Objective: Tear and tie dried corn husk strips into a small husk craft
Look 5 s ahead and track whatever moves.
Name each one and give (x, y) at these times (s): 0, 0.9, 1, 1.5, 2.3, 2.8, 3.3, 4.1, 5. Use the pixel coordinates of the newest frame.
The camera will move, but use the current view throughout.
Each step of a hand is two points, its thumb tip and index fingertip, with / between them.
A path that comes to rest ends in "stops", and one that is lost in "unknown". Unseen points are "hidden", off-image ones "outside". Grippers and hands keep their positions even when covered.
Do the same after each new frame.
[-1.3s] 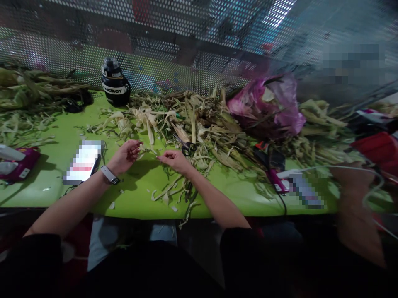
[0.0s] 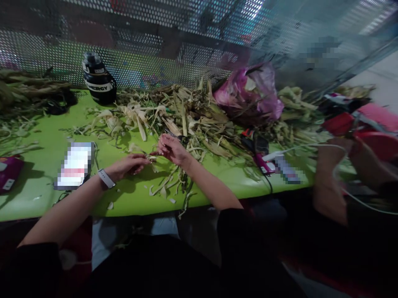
black-handled scissors: hidden hidden (177, 138) (181, 139) (162, 141) (162, 145) (161, 143) (158, 145) (157, 146)
small knotted husk craft: (148, 158) (129, 144) (130, 143) (131, 142) (131, 143) (131, 146) (131, 145) (131, 146) (128, 145)
left hand: (150, 161)/(149, 163) (134, 138)/(132, 140) (135, 140)/(134, 141) (135, 143)/(130, 139) (135, 144)/(132, 141) (136, 145)/(134, 142) (135, 144)/(133, 143) (137, 146)/(135, 143) (136, 145)/(133, 141)
right hand: (159, 137)/(165, 144) (180, 136)/(182, 133) (181, 142)/(183, 137) (186, 147)/(188, 145) (167, 149)/(167, 141) (166, 151)/(166, 143) (167, 149)/(167, 140) (163, 152)/(163, 143) (160, 154)/(161, 149)

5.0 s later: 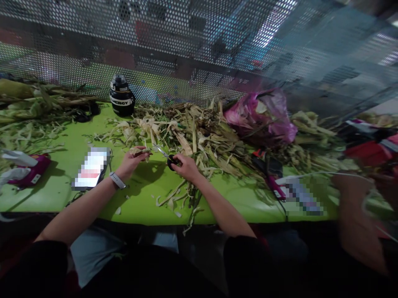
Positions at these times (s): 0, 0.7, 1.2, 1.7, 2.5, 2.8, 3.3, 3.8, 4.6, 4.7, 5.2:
left hand: (150, 154)/(147, 150) (151, 155)/(148, 150) (150, 154)/(146, 149) (148, 153)/(143, 148) (156, 159)/(151, 154) (154, 158)/(150, 154) (155, 160)/(151, 155) (156, 162)/(152, 157) (148, 158)/(149, 154) (146, 157)/(149, 155) (149, 154)/(150, 155)
right hand: (170, 165)/(172, 160) (167, 169)/(171, 166) (167, 163)/(171, 163) (168, 166)/(170, 170) (166, 168)/(171, 169) (165, 168)/(170, 169) (164, 169)/(169, 170) (164, 169)/(170, 171) (167, 166)/(172, 169) (166, 168)/(171, 170) (165, 170)/(170, 172)

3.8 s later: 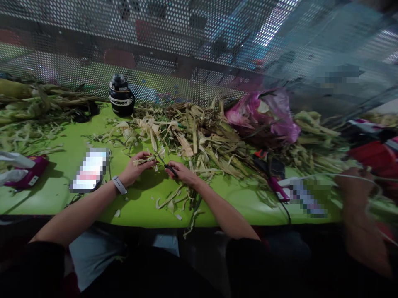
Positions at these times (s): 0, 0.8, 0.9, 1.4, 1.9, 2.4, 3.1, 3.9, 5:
small knotted husk craft: (146, 161) (146, 157) (146, 156) (147, 156) (149, 158) (148, 157) (147, 156) (145, 155) (148, 152)
left hand: (156, 163)/(151, 158) (148, 159)/(148, 155) (146, 158)/(149, 156) (148, 155)/(150, 156) (153, 160)/(154, 162) (151, 159)/(151, 159) (149, 157)/(150, 157) (146, 154)/(147, 152) (147, 153)/(144, 150)

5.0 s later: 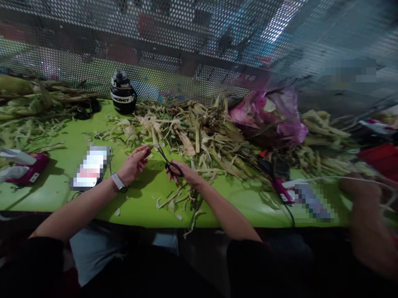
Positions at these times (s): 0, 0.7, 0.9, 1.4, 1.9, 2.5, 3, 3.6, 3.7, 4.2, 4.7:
black-handled scissors: (167, 162) (168, 162) (167, 162) (167, 162) (168, 161) (169, 161) (170, 161) (175, 157) (172, 157) (172, 156) (165, 157)
left hand: (147, 151)/(145, 148) (153, 157)/(153, 154) (154, 158)/(154, 155) (153, 158)/(154, 156) (154, 157)/(154, 156) (152, 156)/(151, 153) (153, 158)/(153, 155) (152, 155)/(151, 153) (152, 155)/(151, 152) (151, 153)/(150, 152) (149, 151)/(148, 150)
right hand: (169, 167)/(169, 172) (169, 166)/(169, 171) (168, 167)/(169, 171) (168, 167)/(169, 171) (167, 165)/(172, 170) (165, 168)/(171, 169) (168, 166)/(171, 169) (171, 162)/(175, 163) (171, 164)/(175, 162) (173, 162)/(177, 160) (169, 164)/(172, 157)

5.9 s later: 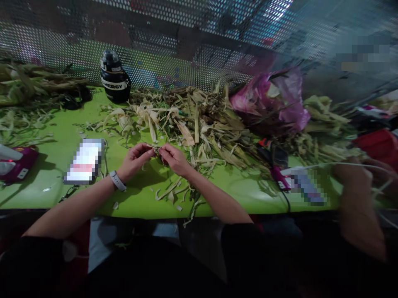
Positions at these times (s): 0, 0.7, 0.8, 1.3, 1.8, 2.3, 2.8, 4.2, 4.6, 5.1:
small knotted husk craft: (156, 151) (151, 161) (150, 164) (161, 146) (153, 115) (153, 105) (138, 112) (144, 112) (142, 114) hidden
left hand: (154, 152)/(153, 151) (157, 157)/(152, 165) (156, 156)/(152, 165) (154, 155)/(152, 164) (153, 157)/(152, 165) (156, 162)/(153, 167) (121, 128)/(125, 123) (156, 157)/(158, 161) (158, 160)/(159, 164) (159, 162)/(159, 165)
right hand: (159, 151)/(161, 158) (159, 156)/(163, 163) (159, 156)/(164, 163) (165, 139)/(172, 146) (157, 108)/(164, 116) (157, 98)/(162, 104) (142, 115)/(145, 119) (150, 102)/(154, 109) (149, 124)/(149, 127) (187, 128)/(186, 125)

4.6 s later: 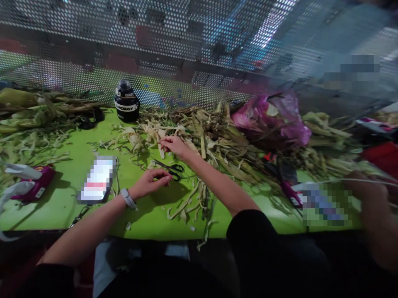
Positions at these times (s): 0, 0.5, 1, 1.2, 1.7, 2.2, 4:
broad tan corn husk: (190, 146) (190, 146) (211, 136) (196, 138) (174, 162) (197, 141) (197, 141)
pale cream corn husk: (160, 148) (160, 148) (160, 148) (160, 148) (160, 148) (159, 142) (158, 170)
left hand: (171, 178)/(171, 182) (172, 179)/(171, 182) (171, 177)/(169, 181) (169, 174)/(168, 176) (169, 174)/(169, 169) (165, 167)/(165, 168) (164, 166)/(158, 163)
right hand: (159, 142)/(159, 144) (195, 144)/(194, 142) (209, 129)/(209, 130) (201, 134)/(198, 139) (170, 156)/(170, 154) (159, 149)/(161, 144) (158, 176)/(163, 174)

